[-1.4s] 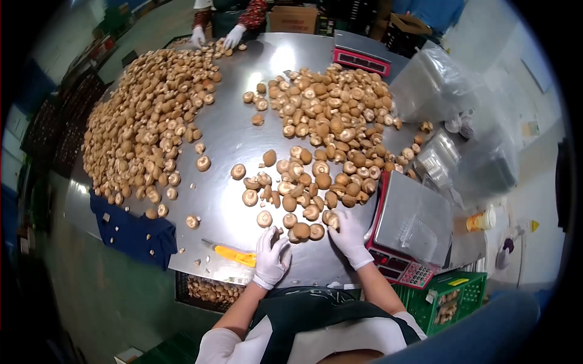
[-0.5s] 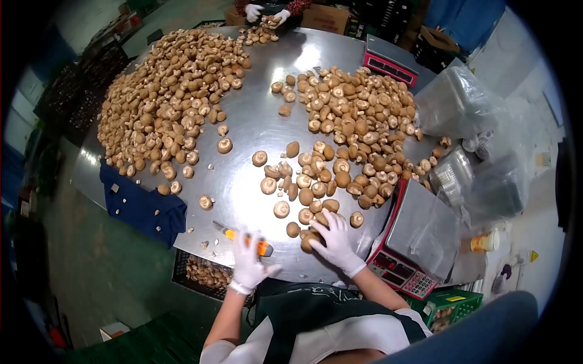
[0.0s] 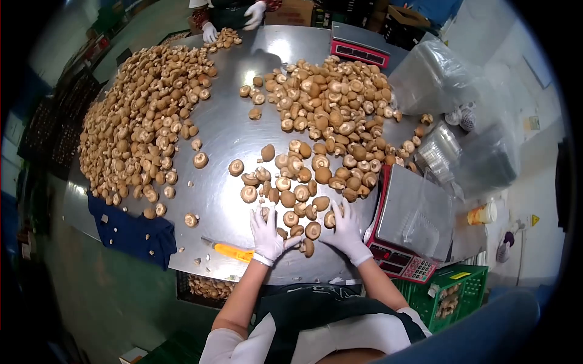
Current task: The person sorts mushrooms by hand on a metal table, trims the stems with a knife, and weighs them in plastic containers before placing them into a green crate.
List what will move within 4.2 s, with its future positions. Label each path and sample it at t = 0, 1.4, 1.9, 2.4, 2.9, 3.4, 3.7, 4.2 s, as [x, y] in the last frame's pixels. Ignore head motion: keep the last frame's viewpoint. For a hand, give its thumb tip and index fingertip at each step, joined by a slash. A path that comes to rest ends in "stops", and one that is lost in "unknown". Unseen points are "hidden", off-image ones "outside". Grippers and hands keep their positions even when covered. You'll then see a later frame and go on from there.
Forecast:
handful of brown mushrooms: [332, 219] [450, 227] [422, 228] [422, 228] [422, 228] [422, 228] hidden hidden
handful of brown mushrooms: [271, 221] [280, 218] [292, 244] [299, 244] [295, 245] [358, 229] [435, 230] [428, 237]
handful of brown mushrooms: hidden hidden hidden [308, 217] [301, 195] [441, 245] [445, 244] [442, 240]
left hand: [301, 238]/[273, 205] [289, 221]/[279, 201] [302, 252]/[301, 233] [297, 254]/[303, 238] [294, 255]/[300, 239] [369, 236]/[371, 216] [426, 236]/[447, 219] [365, 196]/[369, 172]
right hand: [322, 237]/[334, 202] [433, 236]/[452, 214] [375, 248]/[380, 231] [308, 222]/[305, 204] [294, 205]/[298, 193] [429, 253]/[441, 233] [434, 252]/[447, 229] [449, 250]/[458, 236]

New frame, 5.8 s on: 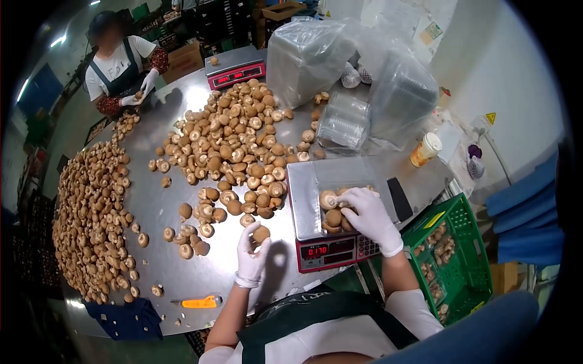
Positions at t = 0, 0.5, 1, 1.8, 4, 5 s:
clear plastic clamshell container: [346, 209] [346, 209] [346, 209] [344, 207] [327, 255] [456, 275]
round brown mushroom: [261, 234] [240, 254] stops
left hand: [270, 241]/[260, 224] [248, 259]/[236, 245] [248, 258]/[236, 244] [293, 246]/[285, 227] [318, 278]/[319, 254] [264, 249]/[257, 234]
right hand: [346, 208]/[342, 202] [362, 190]/[355, 187] [358, 193]/[352, 189] [387, 161]/[378, 153] [355, 272]/[358, 243] [461, 267]/[472, 271]

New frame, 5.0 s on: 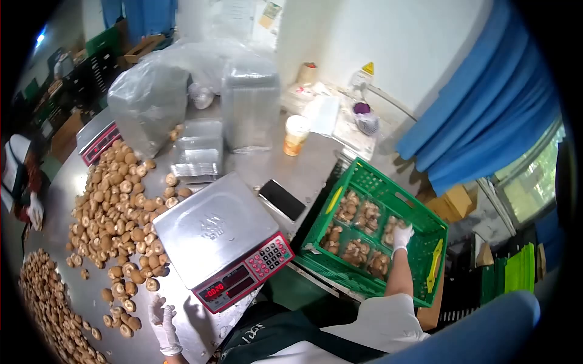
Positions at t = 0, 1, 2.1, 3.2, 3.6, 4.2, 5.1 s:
clear plastic clamshell container: [395, 232] hidden hidden hidden hidden hidden [360, 286]
clear plastic clamshell container: hidden [195, 159] [217, 242] stops
large handful of brown mushrooms: [121, 320] [121, 320] [115, 325] outside outside [156, 345] [197, 256]
small handful of brown mushrooms: hidden [105, 296] [105, 296] [107, 317] [122, 308] [209, 258] [219, 242]
left hand: [167, 308]/[157, 297] [149, 360]/[142, 357] [124, 325]/[112, 322] outside outside/[128, 358] [138, 353]/[144, 338] [194, 263]/[190, 239]
right hand: [394, 225]/[410, 222] [192, 162]/[199, 157] [167, 331]/[157, 323] [108, 325]/[105, 316] [105, 303]/[116, 303] [202, 270]/[200, 246] [221, 253]/[222, 226]

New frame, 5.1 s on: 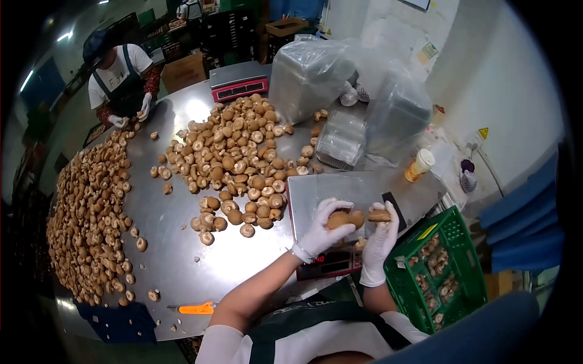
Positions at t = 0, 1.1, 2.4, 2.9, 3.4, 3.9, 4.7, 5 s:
orange utility knife: [195, 308] [195, 308] [187, 314] [212, 313] [225, 326] [218, 302] stops
small handful of brown mushrooms: [377, 217] [357, 232] hidden hidden hidden hidden hidden hidden
brown mushroom with stem: hidden [248, 317] [223, 333] [201, 344] [211, 335] [204, 326] hidden hidden
left hand: [345, 225]/[348, 205] [245, 317]/[246, 305] [220, 338]/[215, 326] [206, 344]/[196, 345] [222, 335]/[203, 333] [197, 330]/[196, 318] [216, 231]/[203, 209] [213, 233]/[210, 216]
right hand: [382, 224]/[384, 205] [257, 319]/[237, 302] [209, 312]/[203, 309] [224, 318]/[217, 313] [241, 324]/[234, 318] [241, 304]/[228, 296] [225, 231]/[219, 211] [225, 231]/[222, 217]

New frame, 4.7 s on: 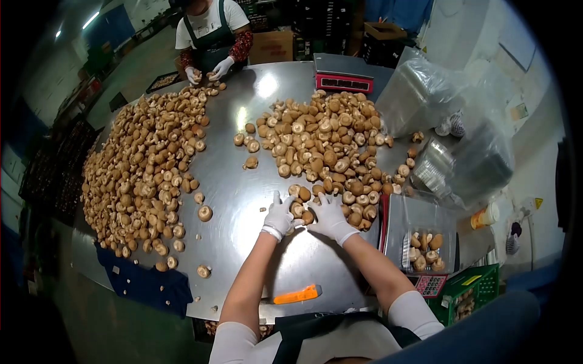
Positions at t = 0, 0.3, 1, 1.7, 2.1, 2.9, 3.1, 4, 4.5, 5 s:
handful of brown mushrooms: [295, 210] [294, 219] [298, 256] [393, 268] [441, 240] [384, 269] [337, 287] [327, 251] [433, 259] hidden
handful of brown mushrooms: [312, 210] [311, 216] [344, 267] [450, 265] [455, 248] [451, 254] hidden hidden hidden hidden
oval brown mushroom: hidden hidden hidden hidden hidden hidden hidden hidden [320, 218] [316, 238]
left hand: [301, 224]/[293, 197] [296, 226]/[298, 207] [281, 244]/[300, 237] [388, 254]/[398, 251] [445, 247]/[444, 228] [376, 274]/[391, 257] [323, 295]/[341, 277] [302, 242]/[299, 225] [319, 228]/[321, 212] [312, 245]/[317, 227]
right hand: [312, 227]/[310, 204] [309, 227]/[309, 211] [344, 259]/[329, 262] [448, 271]/[450, 257] [452, 254]/[458, 239] [426, 270]/[428, 256] [389, 280]/[385, 267] [326, 257]/[325, 248] [426, 264]/[444, 243] [459, 262]/[466, 252]

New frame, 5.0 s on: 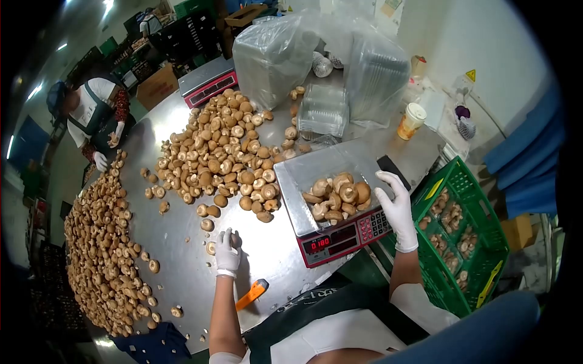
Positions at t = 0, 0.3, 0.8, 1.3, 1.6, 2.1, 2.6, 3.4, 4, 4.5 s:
clear plastic clamshell container: [337, 197] [337, 197] [337, 197] [338, 198] [334, 199] [339, 196] [336, 202] [385, 243] [486, 261] [492, 252]
small brown mushroom: hidden hidden hidden [317, 204] [233, 229] [220, 254] [230, 259] stops
left hand: [237, 247]/[230, 231] [242, 246]/[231, 231] [287, 225]/[280, 212] [313, 212]/[309, 199] [238, 235]/[230, 223] [230, 252]/[223, 240] [307, 230]/[302, 228] [360, 281]/[364, 251] [293, 237]/[284, 219] [274, 258]/[260, 242]
right hand: [376, 191]/[378, 176] [352, 199]/[354, 182] [362, 180]/[356, 172] [344, 158]/[342, 144] [357, 151]/[357, 140] [361, 145]/[353, 137] [368, 213]/[367, 208] [376, 266]/[373, 233] [482, 263]/[487, 274] [446, 169]/[447, 162]

